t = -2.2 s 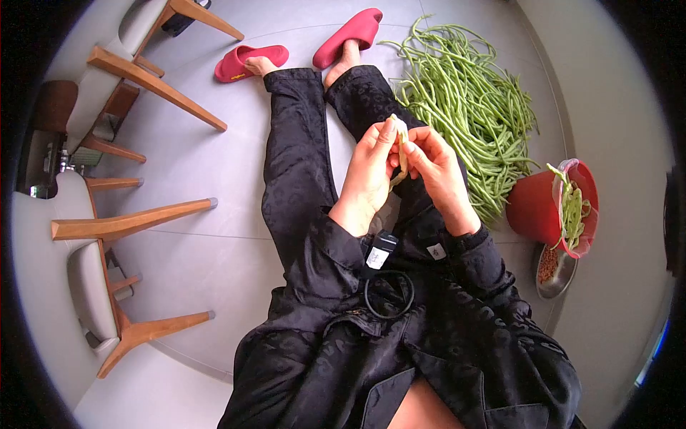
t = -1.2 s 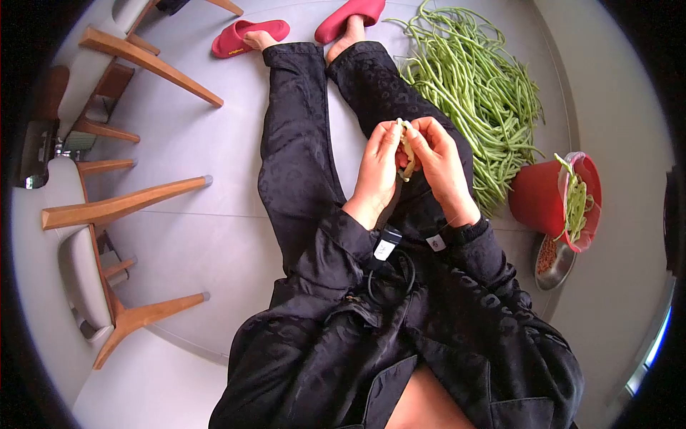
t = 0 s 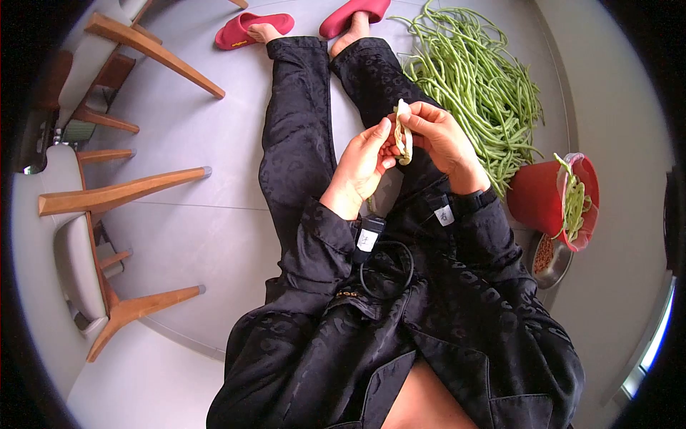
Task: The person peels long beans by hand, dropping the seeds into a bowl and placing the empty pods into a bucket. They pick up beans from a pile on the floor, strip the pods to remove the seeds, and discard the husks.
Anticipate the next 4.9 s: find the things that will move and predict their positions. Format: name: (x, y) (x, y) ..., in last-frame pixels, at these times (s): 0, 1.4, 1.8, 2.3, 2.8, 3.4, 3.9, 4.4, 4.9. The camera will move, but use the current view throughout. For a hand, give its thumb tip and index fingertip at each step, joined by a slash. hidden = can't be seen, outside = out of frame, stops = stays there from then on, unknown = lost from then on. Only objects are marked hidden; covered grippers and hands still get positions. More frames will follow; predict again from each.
pale green long bean pod: (404, 131) (360, 66) (376, 78) (402, 85) (413, 105) (407, 105) (393, 116) (401, 117) (384, 102)
left hand: (387, 122)/(399, 128) (354, 66)/(367, 78) (373, 83)/(384, 87) (382, 95)/(390, 95) (390, 100)/(406, 101) (399, 124)/(403, 139) (401, 126)/(407, 122) (393, 134)/(400, 132) (377, 118)/(382, 123)
right hand: (406, 110)/(399, 117) (384, 20)/(367, 24) (392, 27)/(378, 27) (425, 46)/(415, 57) (417, 61)/(409, 69) (446, 53)/(435, 56) (400, 91)/(379, 100) (409, 85)/(396, 91) (406, 77)/(388, 90)

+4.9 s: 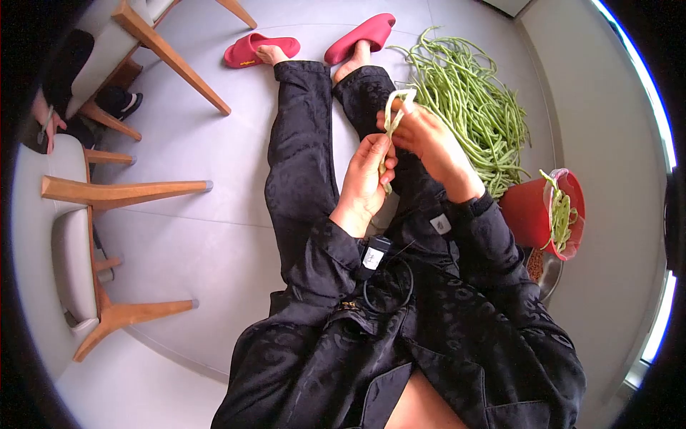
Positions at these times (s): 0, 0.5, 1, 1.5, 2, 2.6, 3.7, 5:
pale green long bean pod: (390, 123) (392, 140) (360, 146) (261, 131) (326, 166) (343, 155) (303, 139) (365, 198)
left hand: (383, 138)/(387, 142) (378, 136)/(394, 135) (347, 136)/(357, 137) (250, 114)/(259, 119) (316, 160)/(324, 164) (334, 156)/(341, 157) (297, 136)/(316, 130) (360, 174)/(374, 179)
right hand: (411, 102)/(394, 113) (411, 137)/(396, 130) (404, 142)/(395, 126) (364, 215)/(364, 200) (376, 208)/(374, 200) (359, 163)/(365, 161) (311, 159)/(316, 145) (360, 167)/(368, 168)

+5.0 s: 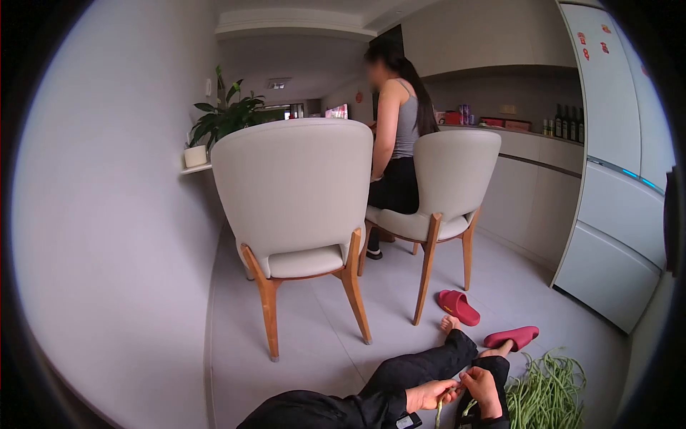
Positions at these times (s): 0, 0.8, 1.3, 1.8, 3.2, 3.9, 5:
pale green long bean pod: (450, 393) (471, 399) (474, 415) (474, 407) (490, 390) stops
left hand: (458, 381)/(461, 388) (464, 399)/(463, 404) (469, 419)/(469, 420) (466, 411)/(465, 418) (480, 392)/(482, 395) (488, 392)/(488, 398) (484, 394)/(488, 396)
right hand: (462, 374)/(463, 380) (483, 378)/(484, 386) (484, 392)/(487, 399) (486, 387)/(486, 396) (489, 391)/(487, 396) (491, 396)/(487, 399) (489, 398)/(486, 400)

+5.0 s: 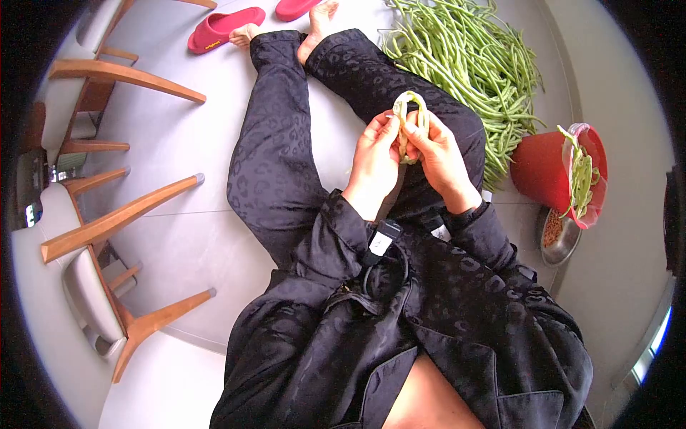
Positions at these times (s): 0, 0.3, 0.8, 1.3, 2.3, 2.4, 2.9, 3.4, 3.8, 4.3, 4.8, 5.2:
pale green long bean pod: (403, 103) (405, 107) (399, 101) (389, 105) (395, 95) (389, 104) (393, 101) (387, 109) (396, 118) (386, 115) (382, 113) (377, 108)
left hand: (393, 118)/(401, 112) (401, 122)/(408, 120) (389, 128)/(397, 130) (380, 119)/(391, 123) (388, 122)/(397, 131) (388, 120)/(397, 131) (392, 126)/(400, 124) (384, 120)/(389, 122) (391, 125)/(397, 125) (377, 118)/(384, 116) (372, 120)/(383, 122) (369, 120)/(387, 126)
right hand: (408, 124)/(407, 127) (412, 126)/(409, 131) (407, 113)/(404, 120) (396, 128)/(396, 134) (406, 124)/(401, 129) (400, 128)/(396, 132) (405, 120)/(405, 122) (399, 133)/(401, 136) (402, 127)/(396, 127) (400, 128)/(397, 134) (400, 128)/(394, 132) (399, 135)/(398, 137)

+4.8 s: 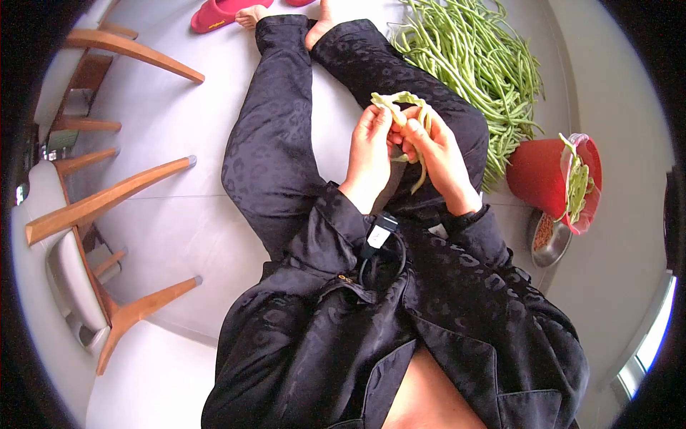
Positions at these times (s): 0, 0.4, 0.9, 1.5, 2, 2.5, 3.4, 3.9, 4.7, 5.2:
pale green long bean pod: (394, 103) (390, 98) (402, 114) (403, 114) (410, 111) (417, 121) (660, 218) (584, 184) hidden hidden
handful of brown bean seeds: hidden (392, 138) (394, 138) (397, 140) (401, 143) (405, 149) hidden hidden hidden (559, 240)
left hand: (384, 109)/(394, 112) (381, 109)/(398, 117) (385, 113)/(396, 116) (388, 114)/(399, 117) (392, 120)/(402, 121) (403, 125)/(414, 125) (446, 128)/(462, 138) (476, 125)/(485, 123) (553, 249)/(562, 230) (549, 183)/(544, 167)
right hand: (412, 120)/(405, 123) (410, 127)/(408, 129) (415, 132)/(419, 134) (413, 134)/(424, 142) (418, 134)/(423, 135) (416, 138)/(426, 137) (663, 246)/(657, 231) (568, 190)/(567, 186) (545, 224)/(541, 197) (561, 254)/(561, 245)

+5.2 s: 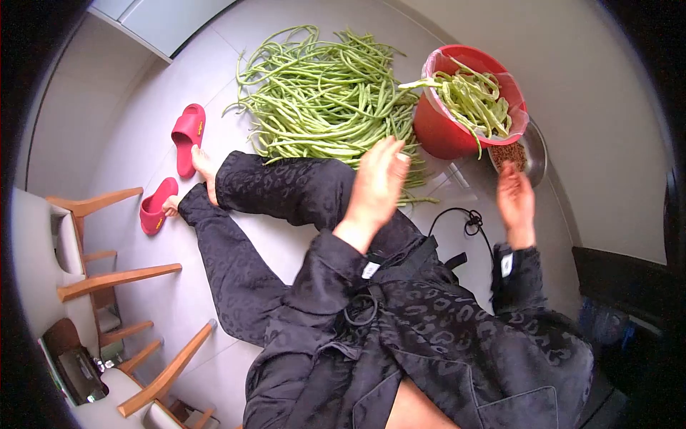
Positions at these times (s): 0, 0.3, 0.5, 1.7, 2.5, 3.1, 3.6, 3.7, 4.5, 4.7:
green long bean pod: hidden hidden hidden (255, 265) (271, 255) (280, 257) (265, 251) (265, 255) stops
left hand: (403, 160)/(399, 144) (327, 154)/(342, 155) (317, 162)/(332, 162) (234, 257)/(237, 244) (250, 239)/(253, 236) (255, 238)/(262, 234) (253, 239)/(259, 233) (251, 242)/(256, 237) (242, 250)/(246, 244) (242, 246)/(247, 238)
right hand: (521, 173)/(514, 166) (489, 183)/(479, 182) (390, 124)/(387, 125) (267, 260)/(265, 256) (251, 231)/(257, 231) (255, 229)/(262, 231) (246, 228)/(251, 230) (251, 232)/(256, 232) (243, 243)/(247, 241) (243, 242)/(246, 240)

